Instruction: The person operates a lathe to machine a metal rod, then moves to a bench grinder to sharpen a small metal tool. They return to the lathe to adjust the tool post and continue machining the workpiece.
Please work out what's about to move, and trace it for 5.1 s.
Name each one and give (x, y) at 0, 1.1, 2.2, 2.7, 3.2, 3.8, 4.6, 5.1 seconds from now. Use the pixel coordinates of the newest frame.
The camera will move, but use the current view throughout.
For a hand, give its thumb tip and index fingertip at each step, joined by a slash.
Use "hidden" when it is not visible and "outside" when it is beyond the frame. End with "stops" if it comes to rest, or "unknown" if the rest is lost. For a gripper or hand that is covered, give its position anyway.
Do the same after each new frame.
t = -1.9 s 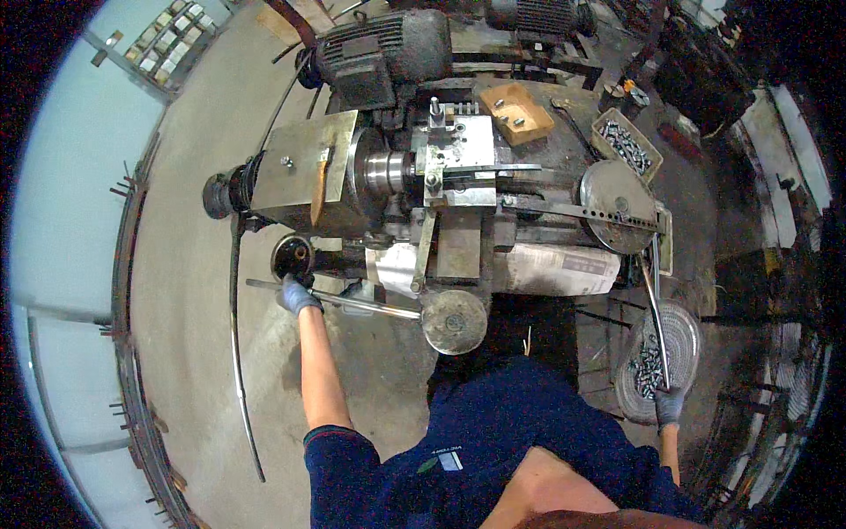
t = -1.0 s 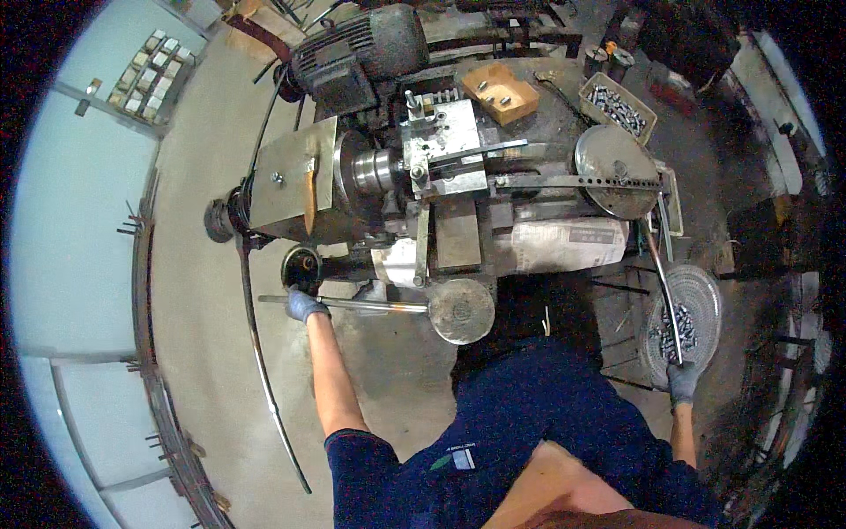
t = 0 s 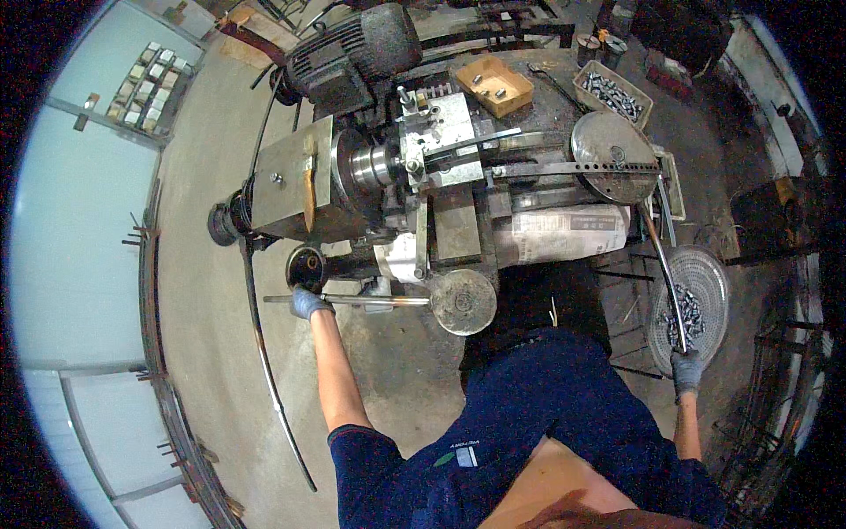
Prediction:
steel carriage lever with large disc: (668, 275) (666, 276) (677, 259) (675, 260) (672, 264) (671, 265) (668, 269) (665, 268)
right hand: (677, 353)/(685, 355) (671, 356)/(677, 353) (682, 345)/(681, 339) (674, 345)/(678, 339) (675, 346)/(673, 352) (673, 351)/(672, 351) (668, 356)/(669, 354) (665, 352)/(674, 339)

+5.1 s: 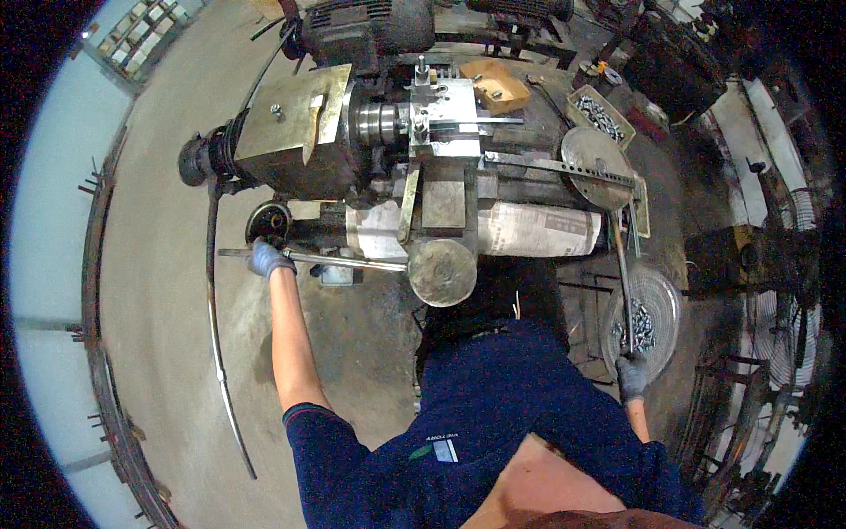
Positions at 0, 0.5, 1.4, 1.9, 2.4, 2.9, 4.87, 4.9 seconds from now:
steel carriage lever with large disc: (624, 280) (642, 260) (657, 249) stops
long ring wrench: (550, 101) (550, 101) (550, 101) (550, 101) (544, 100) (567, 53) (498, 125) (496, 125)
left hand: (258, 237)/(261, 240) (255, 246)/(257, 247) (322, 262)/(330, 257) (292, 286)/(298, 290) (300, 242)/(298, 240) (302, 234)/(300, 230) (346, 223)/(340, 218) (346, 222)/(339, 218)
right hand: (619, 357)/(628, 347) (654, 304)/(668, 297) (680, 207)/(683, 204) (555, 104)/(563, 97) (528, 103)/(536, 96) (565, 51)/(565, 41) (560, 181)/(570, 162) (559, 181)/(568, 160)

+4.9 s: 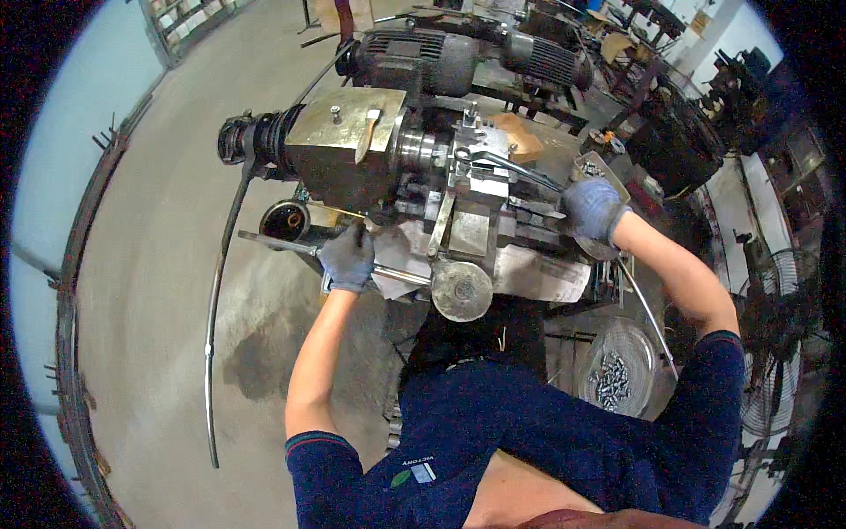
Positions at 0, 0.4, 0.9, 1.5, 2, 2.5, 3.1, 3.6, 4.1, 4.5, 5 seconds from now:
straight steel feed lever with round hub: (352, 261) (354, 258) (354, 262) (359, 258) (369, 247) (372, 243) (352, 264) (351, 262) (351, 263) (353, 265) (331, 271)
long ring wrench: (521, 171) (528, 180) (525, 191) (530, 155) (472, 121) (485, 70) (533, 193) (525, 185) (522, 196) (529, 157) (570, 107)
left hand: (368, 231)/(361, 227) (371, 230)/(362, 223) (386, 251)/(376, 252) (390, 251)/(373, 266) (408, 235)/(400, 240) (444, 192)/(433, 182) (402, 235)/(393, 232) (405, 232)/(394, 231) (399, 238)/(391, 232) (400, 237)/(393, 231) (461, 176)/(456, 155)
right hand: (566, 226)/(575, 210) (571, 234)/(575, 219) (556, 239)/(562, 230) (569, 175)/(574, 169) (485, 112)/(469, 86) (521, 95)/(515, 67) (571, 247)/(577, 233) (567, 255)/(577, 245) (543, 267)/(560, 256) (575, 183)/(577, 173) (552, 144)/(557, 140)

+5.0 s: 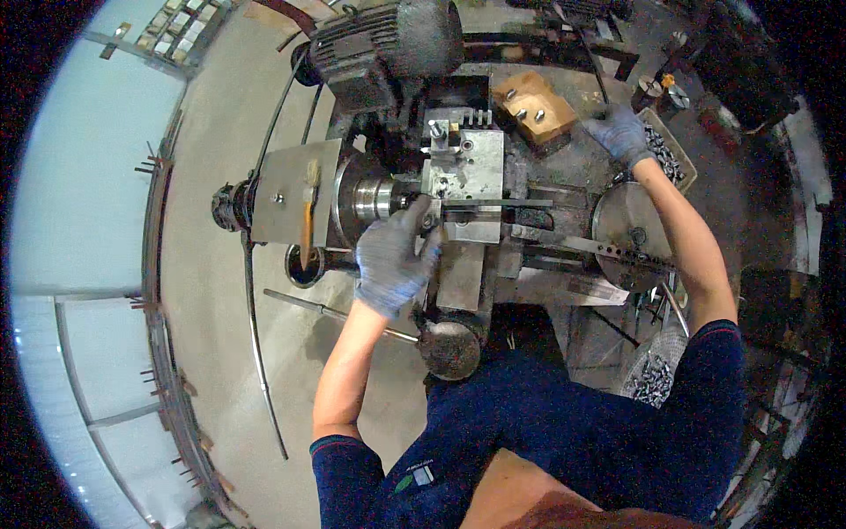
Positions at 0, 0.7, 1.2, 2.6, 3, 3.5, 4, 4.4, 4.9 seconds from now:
long ring wrench: (594, 73) (618, 115) (618, 115) hidden hidden hidden hidden hidden hidden
slender metal cutting tool: (494, 202) (496, 194) (479, 185) (237, 434) (246, 460) outside outside outside outside
left hand: (432, 230)/(422, 202) (451, 225)/(421, 226) (448, 222)/(426, 226) (231, 442)/(234, 432) (234, 467)/(237, 460) outside outside outside outside
right hand: (581, 122)/(592, 110) (513, 249)/(517, 225) (501, 219)/(500, 205) (256, 411)/(274, 419) (262, 437)/(279, 443) (283, 518)/(293, 509) outside outside outside

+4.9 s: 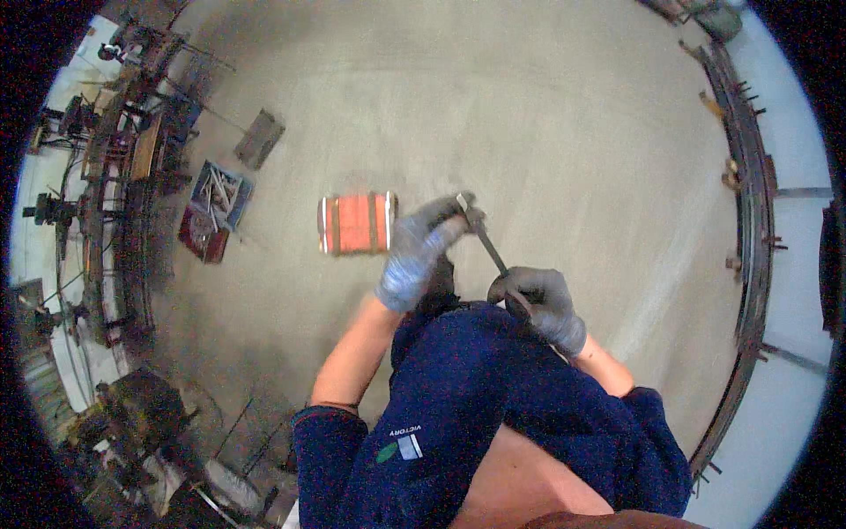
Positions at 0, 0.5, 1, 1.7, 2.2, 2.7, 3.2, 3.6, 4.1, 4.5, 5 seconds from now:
slender metal cutting tool: (486, 241) (445, 107) (460, 96) (463, 97) (462, 96) (435, 65) (439, 3) outside outside outside outside
left hand: (465, 225)/(470, 203) (452, 104)/(447, 106) (467, 87)/(456, 86) (469, 84)/(457, 86) (464, 81)/(452, 83) (430, 56)/(446, 66) outside/(447, 6) outside outside outside outside
right hand: (499, 297)/(494, 298) (478, 107)/(484, 151) (471, 85)/(489, 122) (470, 81)/(482, 122) (462, 85)/(471, 124) (496, 56)/(497, 110) outside/(477, 35) outside outside outside outside

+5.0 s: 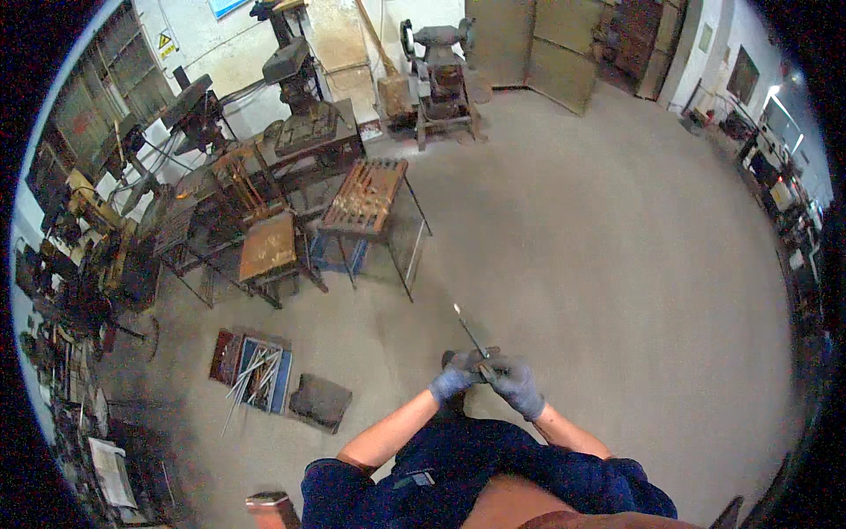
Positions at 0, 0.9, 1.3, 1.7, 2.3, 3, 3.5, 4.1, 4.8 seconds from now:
slender metal cutting tool: (471, 332) (473, 104) (436, 70) (412, 54) (359, 26) (319, 25) (347, 31) (366, 29) (370, 27)
lamp plug with red and blue cord: hidden hidden hidden (323, 49) (311, 41) (316, 34) (346, 33) (318, 24) (295, 18)
left hand: (489, 369)/(492, 349) (412, 119)/(418, 126) (364, 67)/(365, 69) (325, 47)/(323, 49) (316, 40)/(316, 43) (356, 45)/(356, 43) (343, 32)/(348, 33) (316, 25)/(320, 27) (296, 19)/(293, 22)
right hand: (480, 370)/(479, 368) (483, 107)/(485, 118) (442, 74)/(442, 81) (416, 54)/(418, 63) (365, 28)/(365, 32) (323, 21)/(324, 28) (352, 37)/(353, 41) (367, 34)/(367, 35) (367, 32)/(369, 34)

